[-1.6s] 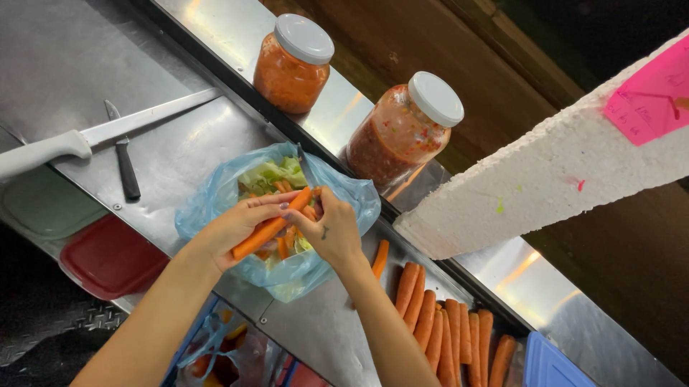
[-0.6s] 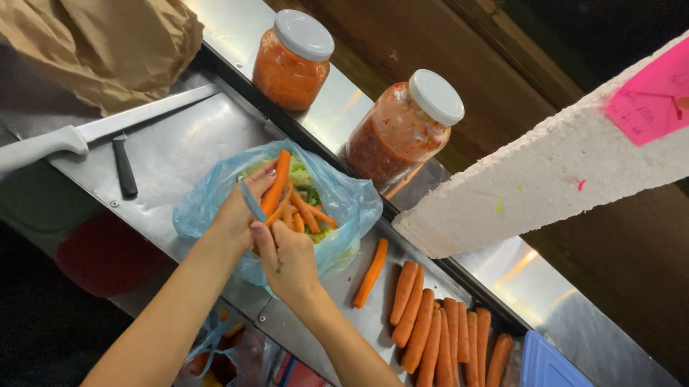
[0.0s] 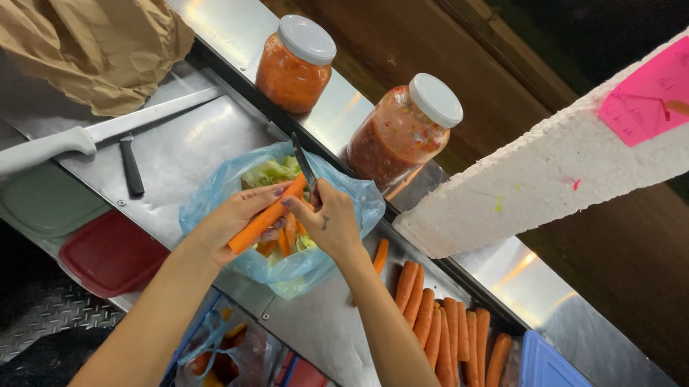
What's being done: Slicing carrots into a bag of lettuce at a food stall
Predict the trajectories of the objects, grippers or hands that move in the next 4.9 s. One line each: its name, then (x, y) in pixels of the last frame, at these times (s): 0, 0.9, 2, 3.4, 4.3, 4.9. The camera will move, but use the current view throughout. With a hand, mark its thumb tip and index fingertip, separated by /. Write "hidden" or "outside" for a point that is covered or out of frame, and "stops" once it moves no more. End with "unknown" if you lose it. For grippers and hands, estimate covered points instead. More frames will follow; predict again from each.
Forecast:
small black-handled paring knife: (308, 174) (249, 215) (319, 274) (359, 241) (274, 210) (271, 206)
slender carrot: (267, 217) (279, 195) (252, 221) (375, 255) stops
thick tapered carrot: (405, 288) (405, 288) (405, 288) (302, 245) (286, 204) (287, 195)
left hand: (281, 193)/(296, 186) (292, 171)/(304, 184) (252, 200)/(257, 175) (303, 220)/(318, 194) (290, 187)/(298, 163) (290, 178)/(299, 154)
right hand: (283, 202)/(316, 208) (244, 236)/(271, 255) (332, 216)/(296, 192) (361, 250)/(351, 243) (237, 260)/(275, 243) (238, 250)/(286, 235)

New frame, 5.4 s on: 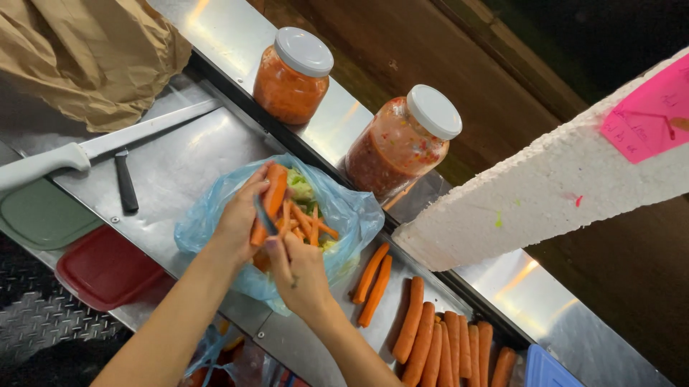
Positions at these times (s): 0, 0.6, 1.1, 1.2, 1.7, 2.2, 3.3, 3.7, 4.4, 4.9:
small black-handled paring knife: (268, 224) (303, 193) (286, 195) (287, 198) (272, 208) (245, 233) (301, 196) (307, 187) (305, 192) (294, 200)
thick tapered carrot: (270, 202) (259, 237) (269, 225) (269, 226) (271, 216) (269, 205) (260, 241) (268, 234) (270, 236) (273, 236)
left hand: (270, 182)/(274, 162) (276, 202)/(290, 196) (284, 195)/(297, 193) (286, 195)/(298, 194) (286, 182)/(293, 189) (268, 174)/(277, 169) (287, 208)/(301, 213) (290, 201)/(306, 203) (291, 199)/(305, 196) (289, 200)/(299, 202)
right hand: (270, 235)/(278, 259) (268, 238)/(311, 227) (255, 244)/(295, 236) (250, 250)/(294, 236) (236, 252)/(287, 245) (250, 246)/(270, 273) (279, 225)/(310, 230) (277, 223)/(312, 221) (288, 216)/(313, 228) (285, 221)/(300, 238)

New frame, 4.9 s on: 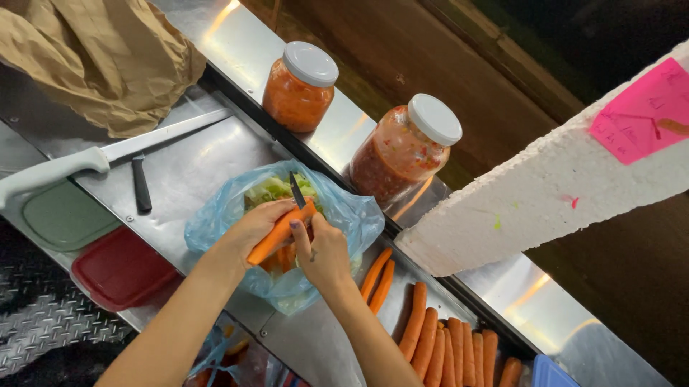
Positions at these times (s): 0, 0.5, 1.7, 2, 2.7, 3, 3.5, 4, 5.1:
small black-handled paring knife: (300, 201) (275, 216) (309, 193) (309, 195) (304, 193) (296, 205) (294, 197) (290, 197) (309, 195)
thick tapered carrot: (280, 233) (287, 221) (270, 231) (272, 232) (273, 232) (279, 231) (280, 224) (281, 217) (266, 224)
left hand: (296, 202)/(305, 204) (299, 189)/(312, 196) (291, 201)/(294, 210) (291, 207)/(293, 215) (294, 203)/(295, 208) (295, 199)/(300, 204) (298, 188)/(306, 198) (298, 184)/(301, 188) (274, 193)/(282, 199)
right hand: (292, 221)/(306, 239) (246, 256)/(291, 257) (277, 224)/(316, 224) (285, 219)/(315, 230) (281, 223)/(311, 231) (278, 223)/(305, 241) (269, 233)/(300, 235) (252, 246)/(292, 238) (316, 206)/(308, 225)

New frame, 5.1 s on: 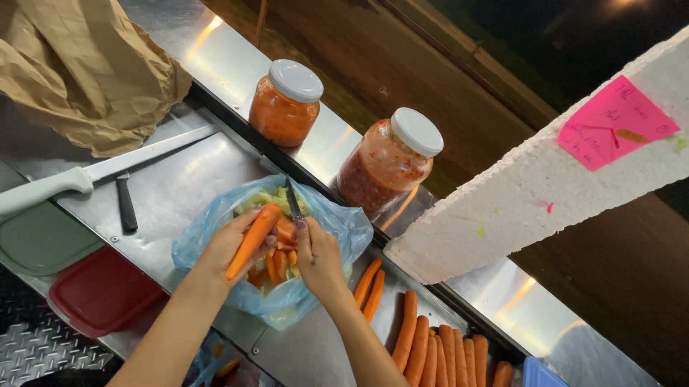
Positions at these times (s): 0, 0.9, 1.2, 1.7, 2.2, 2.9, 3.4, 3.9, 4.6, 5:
small black-handled paring knife: (295, 210) (290, 213) (291, 213) (275, 223) (251, 239) (301, 202) (296, 213) (290, 213) (291, 213) (269, 226)
thick tapered carrot: (253, 241) (261, 253) (260, 251) (269, 239) (267, 226) (258, 228) (257, 248) (257, 250) (260, 245) (267, 238)
left hand: (260, 210)/(268, 215) (283, 218)/(280, 224) (283, 215)/(286, 219) (287, 203)/(298, 212) (270, 192)/(276, 205) (260, 192)/(270, 200) (274, 209)/(283, 216) (274, 210)/(286, 209) (281, 204)/(291, 211) (286, 198)/(298, 198)
right hand: (302, 220)/(295, 240) (267, 235)/(293, 252) (264, 240)/(295, 247) (233, 275)/(277, 264) (250, 253)/(272, 283) (289, 208)/(292, 219) (269, 238)/(297, 240) (265, 236)/(290, 248) (257, 249)/(293, 245) (232, 277)/(273, 264)

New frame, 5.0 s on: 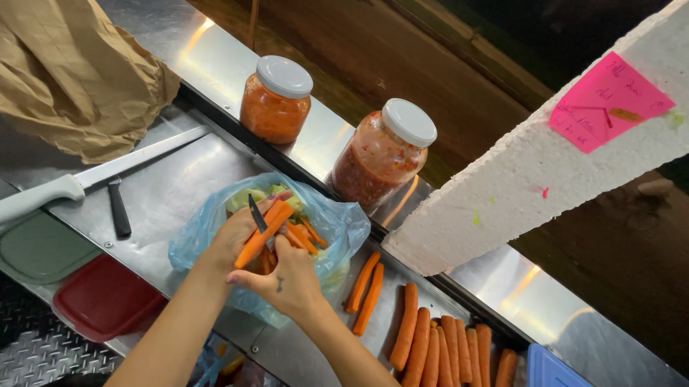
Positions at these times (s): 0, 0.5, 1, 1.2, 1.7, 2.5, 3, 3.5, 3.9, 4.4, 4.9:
small black-handled paring knife: (262, 224) (243, 237) (290, 204) (293, 200) (287, 208) (285, 207) (281, 211) (279, 217) (279, 212) (254, 226) (255, 235)
thick tapered carrot: (262, 235) (261, 220) (251, 235) (255, 247) (251, 255) (257, 249) (267, 250) (265, 243) (265, 236) (260, 227) (262, 225)
left hand: (279, 195)/(291, 194) (260, 185)/(272, 195) (259, 203)/(264, 203) (272, 211)/(285, 202) (276, 221)/(293, 212) (263, 200)/(298, 192) (276, 215)/(284, 193) (283, 213)/(288, 193) (281, 203)/(282, 186) (271, 199)/(273, 185) (264, 211)/(265, 196)
right hand: (225, 276)/(268, 261) (243, 251)/(268, 281) (296, 210)/(293, 237) (276, 224)/(299, 236) (269, 237)/(297, 243) (273, 226)/(293, 252) (281, 223)/(291, 252) (243, 271)/(284, 258) (238, 260)/(273, 251) (246, 255)/(264, 268) (261, 245)/(270, 281)

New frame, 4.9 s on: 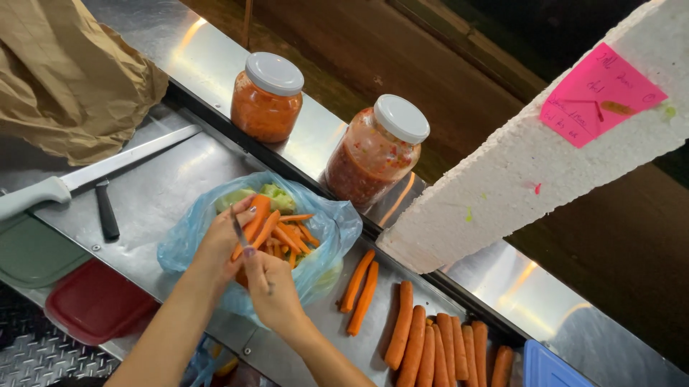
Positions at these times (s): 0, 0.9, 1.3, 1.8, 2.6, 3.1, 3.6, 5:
small black-handled paring knife: (242, 236) (277, 207) (271, 205) (248, 224) (277, 215) (249, 213) (245, 215) (279, 203)
thick tapered carrot: (252, 226) (242, 248) (241, 249) (240, 244) (240, 207) (250, 211) (253, 206) (226, 202)
left hand: (253, 212)/(254, 196) (253, 230)/(268, 206) (255, 224)/(268, 203) (248, 219)/(261, 203) (244, 194)/(260, 200) (251, 191)/(263, 211) (252, 193)/(263, 214) (230, 203)/(228, 191)
right hand: (248, 247)/(258, 284) (252, 234)/(284, 244) (242, 239)/(278, 242) (226, 258)/(257, 264) (273, 220)/(265, 234) (229, 248)/(263, 249) (239, 235)/(267, 252) (286, 216)/(285, 242)

